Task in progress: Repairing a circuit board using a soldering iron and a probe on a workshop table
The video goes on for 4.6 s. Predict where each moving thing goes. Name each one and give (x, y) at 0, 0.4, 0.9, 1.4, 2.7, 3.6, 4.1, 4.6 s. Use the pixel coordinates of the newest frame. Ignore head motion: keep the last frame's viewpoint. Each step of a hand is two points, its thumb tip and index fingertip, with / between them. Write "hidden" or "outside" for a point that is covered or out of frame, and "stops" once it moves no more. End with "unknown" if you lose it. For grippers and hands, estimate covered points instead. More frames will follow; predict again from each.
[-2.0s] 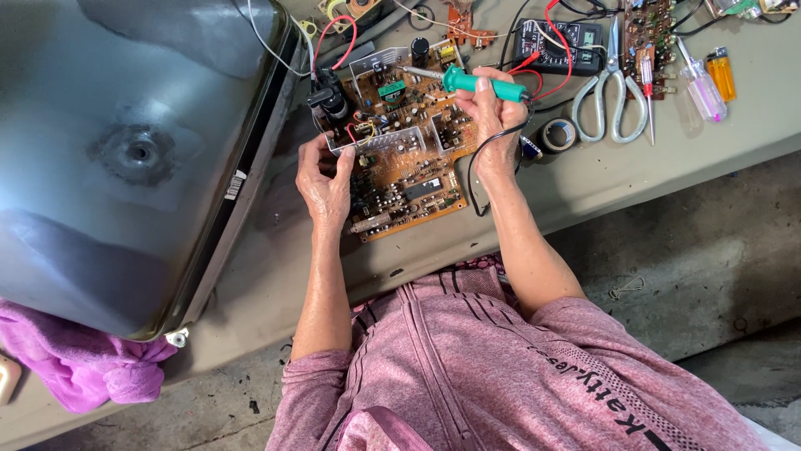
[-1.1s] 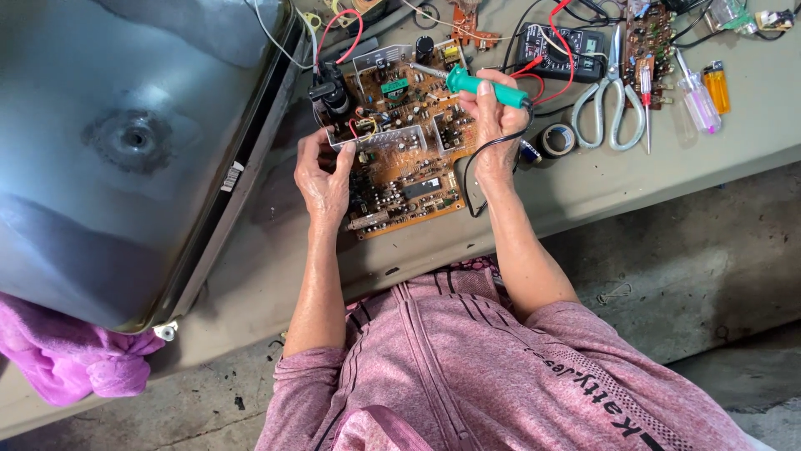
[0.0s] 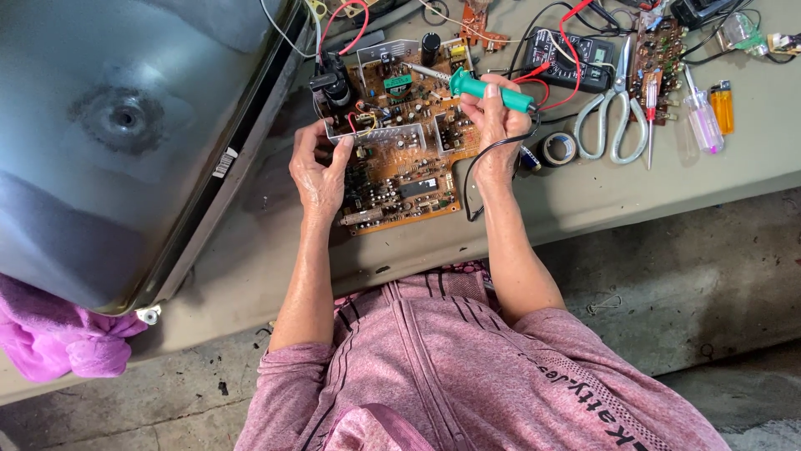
green-handled soldering iron: (472, 85) (479, 78) (452, 40) (447, 36) (429, 28) (441, 26) (504, 86) (476, 95)
right hand: (494, 88)/(485, 82) (508, 80)/(494, 75) (475, 17)/(461, 25) (468, 11)/(452, 24) outside/(441, 11) (471, 1)/(461, 7) (540, 64)/(516, 77) (505, 76)/(490, 82)

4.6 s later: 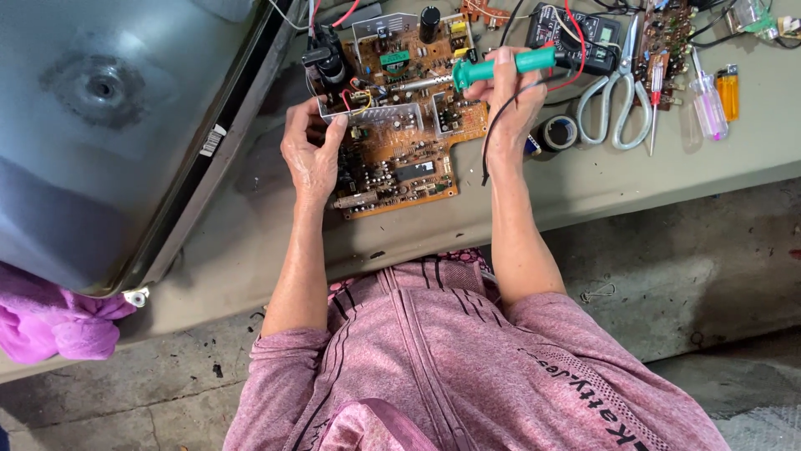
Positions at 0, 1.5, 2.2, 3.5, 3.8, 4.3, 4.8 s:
green-handled soldering iron: (476, 73) (497, 91) (365, 129) (394, 98) (389, 94) (392, 104) (418, 79)
left hand: (340, 118)/(330, 105) (333, 119)/(312, 102) (383, 121)/(384, 101) (409, 94)/(409, 79) (403, 90)/(404, 75) (407, 97)/(405, 79) (431, 78)/(430, 60)
right hand: (507, 52)/(491, 59) (509, 92)/(502, 84) (469, 146)/(468, 118) (469, 141)/(476, 112) stops

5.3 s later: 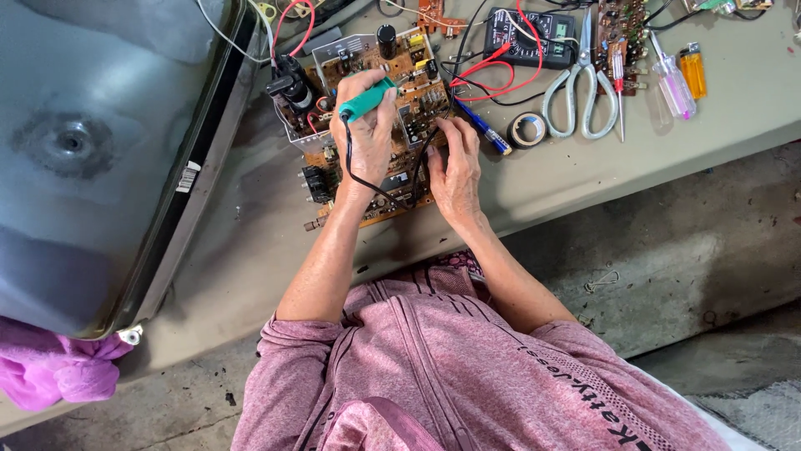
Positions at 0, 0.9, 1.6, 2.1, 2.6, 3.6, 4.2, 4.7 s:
green-handled soldering iron: (377, 94) (409, 119) (411, 114) (408, 112) (395, 114) (464, 190) (382, 215) (376, 207)
left hand: (387, 91)/(385, 77) (422, 118)/(418, 92) (421, 105)/(419, 85) (421, 109)/(418, 88) (409, 107)/(405, 89) (351, 183)/(346, 170) (314, 204)/(293, 189) (311, 207)/(297, 189)
right hand: (437, 149)/(439, 122) (433, 146)/(439, 121) (435, 146)/(440, 121) (441, 147)/(440, 121) (441, 148)/(441, 121) (471, 200)/(469, 178) (385, 228)/(384, 209) (382, 216)/(378, 202)

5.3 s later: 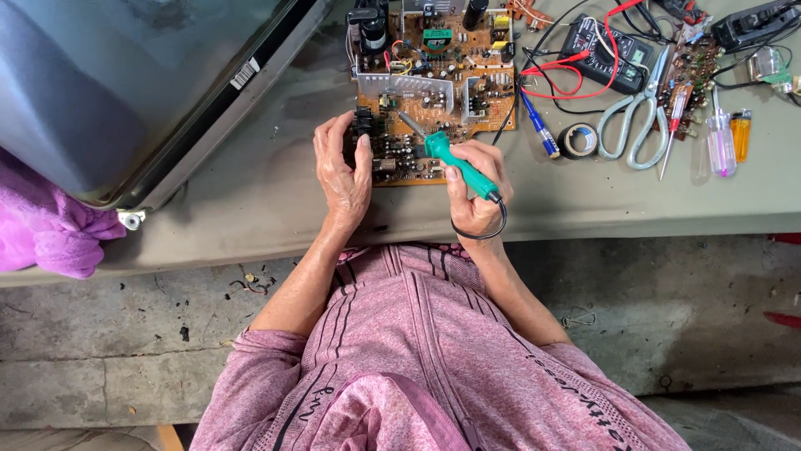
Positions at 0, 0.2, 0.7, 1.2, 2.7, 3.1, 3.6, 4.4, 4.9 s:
green-handled soldering iron: (448, 155) (446, 157) (443, 153) (426, 158) (429, 153) (434, 148) (427, 144) (433, 148) (408, 167)
left hand: (363, 139)/(352, 115) (363, 138)/(351, 116) (363, 138)/(353, 116) (364, 137)/(353, 115) (363, 133)/(351, 109) (363, 132)/(350, 109) (362, 133)/(350, 109) (363, 133)/(350, 108) (406, 172)/(406, 145)
right hand: (455, 163)/(453, 151) (453, 165)/(451, 153) (451, 163)/(447, 151) (432, 173)/(430, 157) (426, 172)/(428, 153) (432, 165)/(434, 149) (423, 162)/(425, 145) (423, 167)/(426, 148) (391, 187)/(395, 171)

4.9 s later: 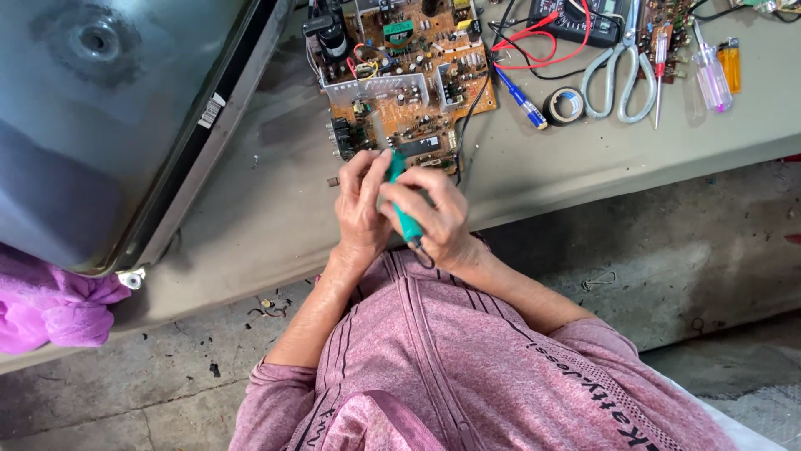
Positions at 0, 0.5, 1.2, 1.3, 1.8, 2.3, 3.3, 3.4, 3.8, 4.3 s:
green-handled soldering iron: (396, 179) (370, 167) (387, 153) (389, 151) (393, 149) (397, 152) (398, 155) (398, 155) (392, 164) (395, 191)
left hand: (395, 182)/(389, 156) (382, 162)/(376, 146) (396, 144)/(394, 126) (399, 143)/(396, 124) (403, 141)/(400, 124) (408, 146)/(405, 128) (409, 147)/(406, 129) (409, 148)/(406, 130) (403, 155)/(399, 137) (403, 177)/(397, 162)
right hand: (383, 204)/(383, 188) (454, 146)/(447, 123) (448, 136)/(440, 117) (449, 135)/(441, 118) (449, 136)/(441, 117) (446, 137)/(440, 118) (447, 136)/(438, 118) (447, 136)/(439, 118) (448, 137)/(438, 120) (442, 173)/(445, 136)

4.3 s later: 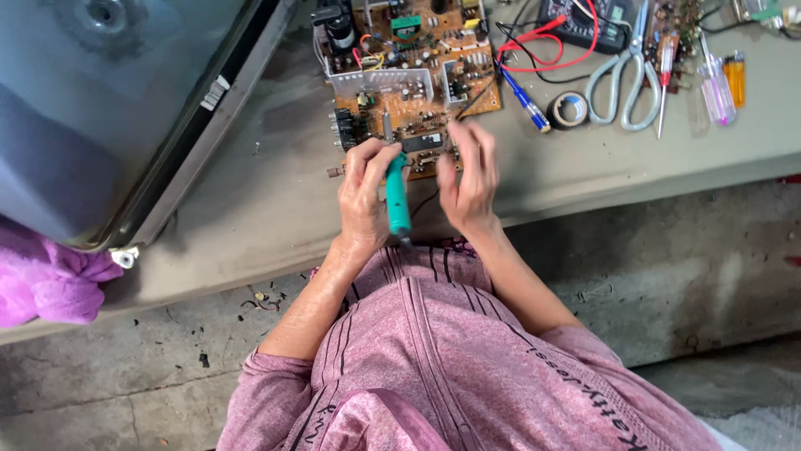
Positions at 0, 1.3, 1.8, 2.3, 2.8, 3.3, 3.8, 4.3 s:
green-handled soldering iron: (394, 177) (456, 99) (435, 107) (438, 105) (435, 104) (456, 99) stops
left hand: (404, 164)/(398, 147) (359, 171)/(340, 149) stops
right hand: (443, 162)/(448, 125) (478, 79)/(463, 86) (450, 89)/(439, 94) (456, 84)/(443, 91) (453, 85)/(440, 90) (474, 75)/(461, 86) (478, 75)/(464, 86) (481, 76)/(464, 85)

